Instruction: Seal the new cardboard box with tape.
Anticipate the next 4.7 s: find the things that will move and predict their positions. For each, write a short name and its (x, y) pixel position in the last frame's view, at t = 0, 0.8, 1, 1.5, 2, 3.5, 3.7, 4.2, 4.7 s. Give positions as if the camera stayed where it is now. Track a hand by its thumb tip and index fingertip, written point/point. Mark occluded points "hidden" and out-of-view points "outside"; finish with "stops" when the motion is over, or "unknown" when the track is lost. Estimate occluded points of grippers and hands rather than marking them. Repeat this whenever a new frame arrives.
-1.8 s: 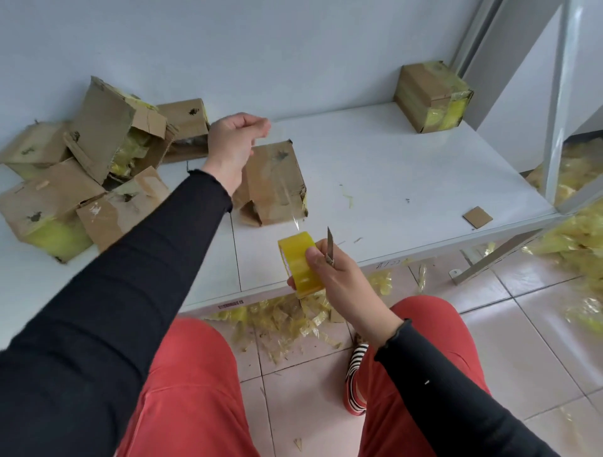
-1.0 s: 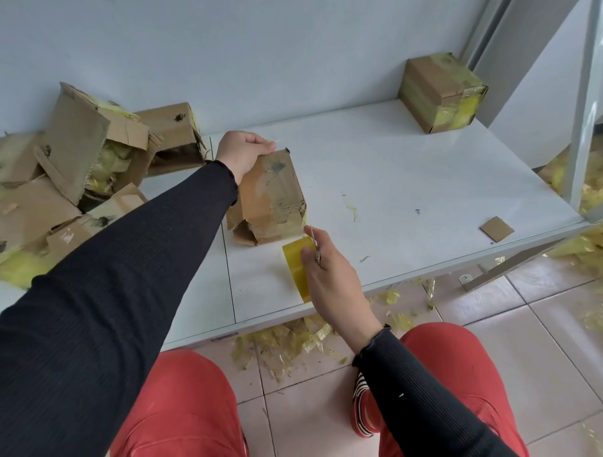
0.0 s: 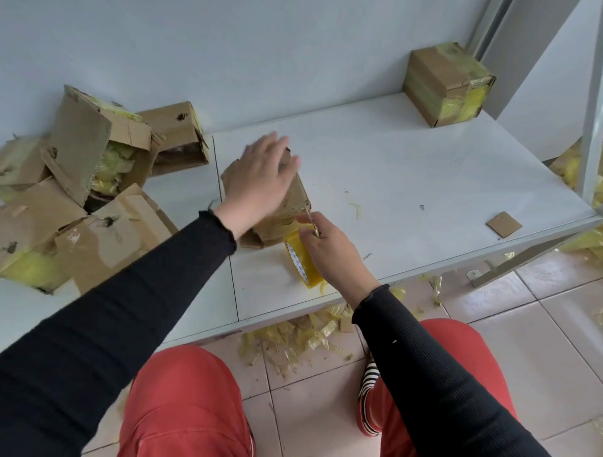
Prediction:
small cardboard box with white label: (267, 200) (263, 194) (258, 196) (256, 193) (263, 188) (268, 203) (271, 192) (273, 191) (269, 195)
yellow tape roll: (305, 257) (303, 193) (274, 153) (290, 196) (300, 249) (317, 269) (296, 258) (283, 279) (288, 274)
blade with tape-wrapped handle: (314, 226) (342, 179) (319, 149) (331, 197) (324, 233) (343, 254) (321, 256) (305, 267) (310, 224)
left hand: (294, 156)/(283, 139) (265, 173)/(277, 171) (248, 159)/(261, 153) (269, 202)/(268, 142) (271, 186)/(267, 135) (327, 201)/(294, 170) (326, 194)/(292, 153) (283, 165)/(274, 148) (286, 239)/(289, 245)
right hand: (306, 226)/(299, 218) (319, 177)/(309, 155) (297, 146)/(289, 134) (307, 185)/(323, 211) (305, 223)/(313, 247) (321, 238)/(322, 266) (302, 249)/(295, 254) (291, 253)/(283, 260) (309, 222)/(319, 226)

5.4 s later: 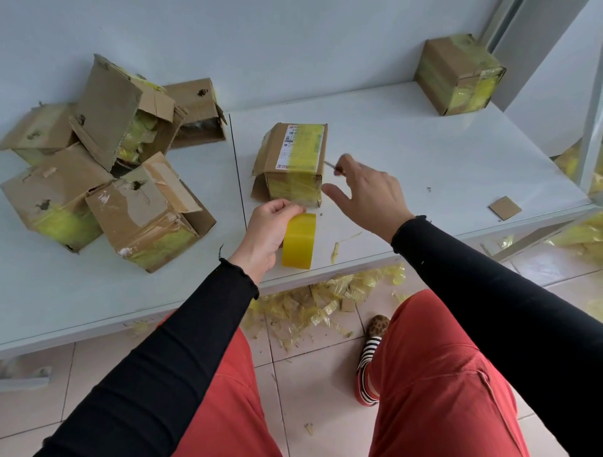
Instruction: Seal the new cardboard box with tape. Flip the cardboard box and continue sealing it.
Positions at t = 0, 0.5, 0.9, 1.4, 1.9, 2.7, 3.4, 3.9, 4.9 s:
small cardboard box with white label: (292, 164) (292, 164) (292, 164) (292, 164) (292, 164) (298, 198) (291, 201) (293, 201) (284, 208)
yellow tape roll: (299, 240) (289, 254) (305, 251) (358, 209) (376, 210) stops
blade with tape-wrapped handle: (337, 170) (327, 170) (324, 201) (389, 194) (409, 204) stops
left hand: (304, 208)/(303, 213) (306, 224)/(306, 229) (318, 222)/(322, 222) (357, 228)/(372, 219) (285, 164)/(287, 140) (328, 204)/(312, 180) (276, 182)/(270, 169) (272, 179)/(282, 182) (279, 184)/(262, 159)
right hand: (328, 180)/(339, 174) (339, 175)/(316, 162) (324, 202)/(330, 211) (395, 195)/(391, 195) (336, 165)/(329, 156) (349, 172)/(327, 167) (312, 184)/(340, 156) (315, 182)/(337, 165) (300, 189)/(309, 175)

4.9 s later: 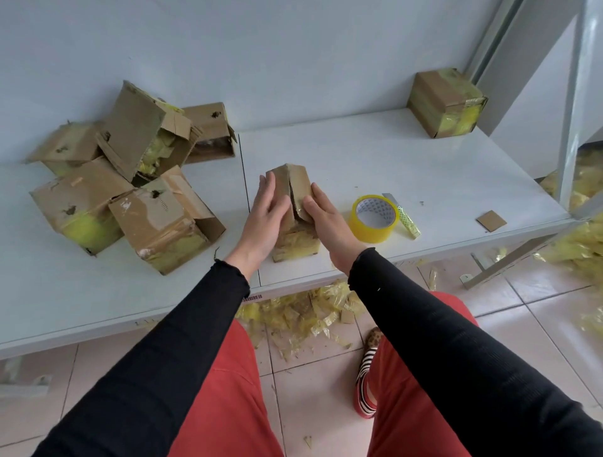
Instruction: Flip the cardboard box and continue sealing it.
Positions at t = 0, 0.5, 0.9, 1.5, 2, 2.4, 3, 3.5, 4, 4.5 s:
yellow tape roll: (373, 219) (373, 219) (373, 219) (371, 222) (351, 267) (309, 226) (311, 234) (314, 265) (318, 249) (310, 246)
blade with tape-wrapped handle: (403, 217) (403, 217) (403, 217) (394, 210) (381, 218) (364, 229) (386, 233) (345, 275) (361, 247) (338, 240)
left hand: (286, 194)/(271, 172) (285, 199)/(267, 172) (289, 197)/(273, 169) (393, 222)/(368, 193) (372, 238)/(370, 240) (314, 189)/(318, 192) (308, 192)/(306, 198) (294, 179)/(293, 183) (288, 132)/(289, 141) (284, 152)/(284, 164)
right hand: (305, 199)/(313, 187) (306, 207)/(309, 185) (312, 192)/(318, 180) (397, 214)/(398, 219) (383, 213)/(377, 213) (366, 225)/(365, 241) (352, 225)/(383, 248) (320, 265)/(338, 290) (333, 236)/(326, 250) (319, 233)/(315, 245)

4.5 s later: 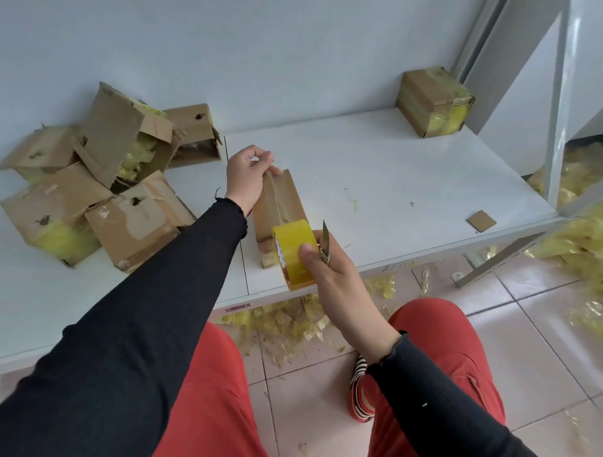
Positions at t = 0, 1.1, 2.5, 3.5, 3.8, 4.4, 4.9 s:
small cardboard box with white label: (279, 213) (280, 214) (278, 191) (265, 181) (262, 184) (277, 208) (281, 212)
yellow tape roll: (297, 253) (302, 265) (286, 150) (297, 233) (296, 202) (285, 178) (282, 178)
blade with tape-wrapped handle: (325, 247) (330, 268) (327, 158) (308, 214) (329, 177) (316, 161) (315, 184)
left hand: (270, 156)/(270, 167) (266, 190)/(269, 187) (250, 181)/(259, 187) (269, 186)/(254, 145) (255, 158)/(250, 164) (254, 180)/(266, 168) (282, 224)/(278, 175)
right hand: (305, 241)/(302, 253) (308, 261)/(299, 261) (308, 153)/(295, 158) (301, 205)/(309, 223) (310, 173)/(316, 198) (300, 159)/(305, 178) (300, 186)/(290, 186)

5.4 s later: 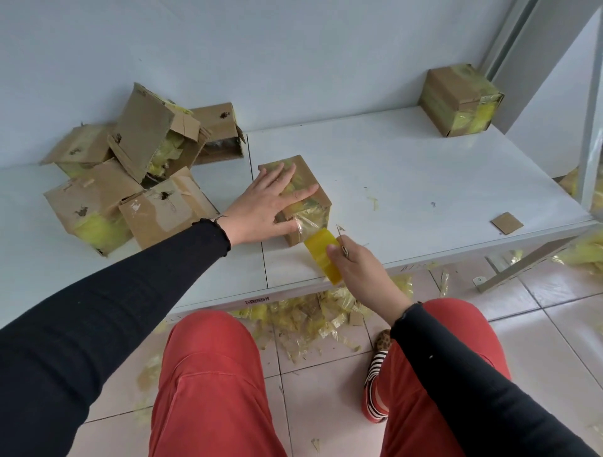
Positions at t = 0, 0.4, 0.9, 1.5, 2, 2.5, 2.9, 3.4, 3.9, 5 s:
small cardboard box with white label: (296, 200) (305, 211) (306, 208) (306, 200) (300, 193) (297, 197) stops
yellow tape roll: (326, 255) (318, 181) (313, 158) (321, 251) (302, 239) (296, 278) (304, 275) (290, 277) (285, 271) (347, 276)
blade with tape-wrapped handle: (343, 245) (360, 179) (345, 177) (343, 242) (322, 229) (313, 261) (336, 234) (334, 221) (331, 207) (368, 233)
left hand: (301, 222)/(315, 185) (293, 171)/(308, 159) (306, 215)/(303, 158) (297, 214)/(312, 163) (339, 166)/(319, 148) (296, 138)/(278, 112) (297, 243)/(301, 248) (286, 242)/(291, 250) (287, 233)/(291, 243) (358, 252)/(359, 251)
right hand: (329, 241)/(342, 261) (335, 164)/(340, 188) (328, 169)/(313, 173) (327, 236)/(337, 258) (311, 221)/(303, 241) (301, 255)/(297, 270) (325, 233)/(339, 242) (309, 221)/(320, 232) (315, 213)/(327, 202) (375, 224)/(372, 241)

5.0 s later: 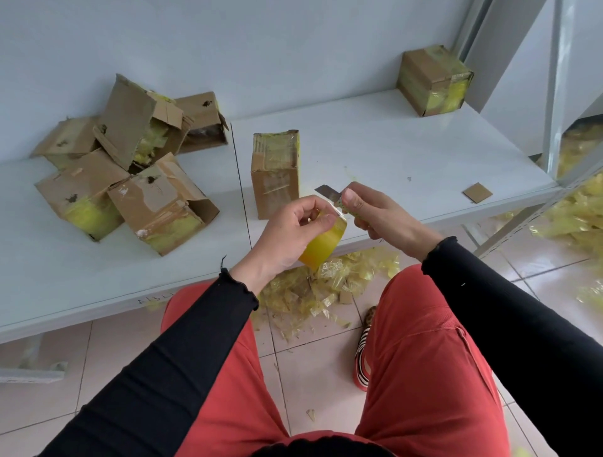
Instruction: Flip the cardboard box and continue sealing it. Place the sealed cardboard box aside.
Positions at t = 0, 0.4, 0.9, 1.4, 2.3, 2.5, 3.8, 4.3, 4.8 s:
small cardboard box with white label: (276, 173) (276, 173) (276, 173) (276, 173) (276, 175) (276, 175) (274, 175) (296, 207) (284, 199)
yellow tape roll: (322, 241) (327, 233) (350, 186) stops
blade with tape-wrapped handle: (339, 200) (344, 194) (377, 177) (378, 181) (381, 189) stops
left hand: (332, 218)/(333, 218) (337, 210)/(339, 211) (343, 213)/(366, 196) (273, 187)/(282, 179) (272, 183)/(272, 154) (274, 195)/(270, 156) (271, 137)/(268, 140) (302, 171)/(300, 155) (270, 184)/(242, 188)
right hand: (342, 187)/(345, 209) (348, 196)/(352, 211) (383, 183)/(380, 177) (333, 161)/(336, 174) (281, 181)/(283, 157) (282, 193)/(284, 157) (287, 182)/(298, 173) (310, 228)/(321, 216) (314, 193)/(305, 194)

